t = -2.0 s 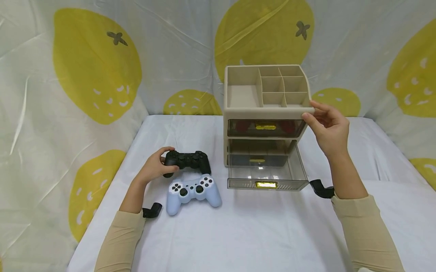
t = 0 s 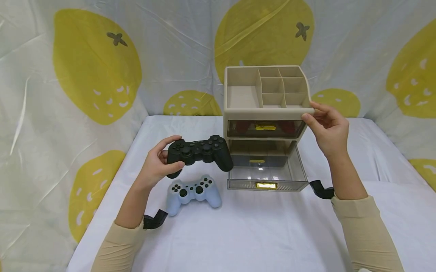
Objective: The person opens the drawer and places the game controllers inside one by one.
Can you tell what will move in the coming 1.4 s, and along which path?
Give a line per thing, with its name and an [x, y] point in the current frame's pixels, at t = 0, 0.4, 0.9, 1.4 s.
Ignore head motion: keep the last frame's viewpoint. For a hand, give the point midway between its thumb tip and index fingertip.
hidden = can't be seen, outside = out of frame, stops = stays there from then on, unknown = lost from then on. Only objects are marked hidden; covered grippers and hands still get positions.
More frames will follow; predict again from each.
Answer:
black game controller: [198, 152] [216, 154] [235, 155] [252, 155]
left hand: [187, 151] [204, 152] [223, 152] [238, 151]

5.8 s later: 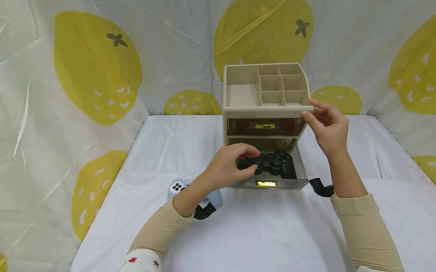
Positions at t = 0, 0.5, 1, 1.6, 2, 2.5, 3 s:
clear drawer with gold handle: [266, 180] [266, 180] [266, 180] [267, 180] [267, 179] [266, 172] [264, 162]
left hand: [262, 162] [263, 197] [263, 195] [268, 189] [268, 187] [267, 178] [265, 168]

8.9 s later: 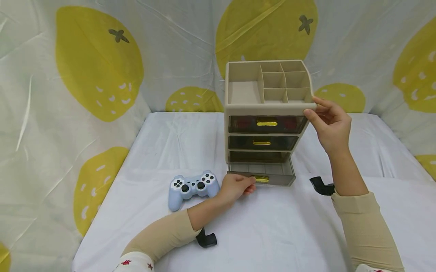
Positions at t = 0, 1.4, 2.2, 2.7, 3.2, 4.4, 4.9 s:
left hand: [260, 182] [262, 195] [264, 201] [246, 188] [222, 176] [186, 185] [188, 188]

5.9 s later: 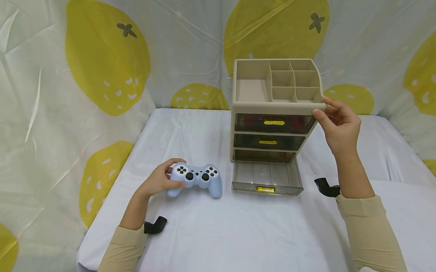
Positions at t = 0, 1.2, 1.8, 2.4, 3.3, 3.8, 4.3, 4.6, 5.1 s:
light blue game controller: [196, 177] [212, 167] [233, 163] [250, 162] [265, 162] [270, 164] stops
left hand: [188, 174] [204, 166] [223, 160] [240, 158] [258, 157] [265, 160] [269, 161] [268, 161] [265, 163]

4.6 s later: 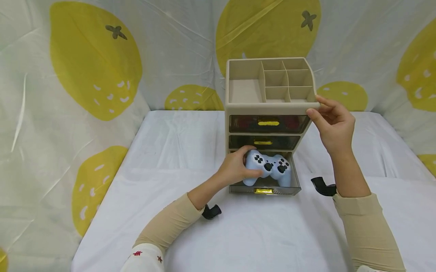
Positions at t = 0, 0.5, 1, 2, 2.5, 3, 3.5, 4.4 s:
left hand: [264, 161] [260, 163] [257, 164] [252, 174] [255, 164] [264, 189] [264, 201] [265, 196]

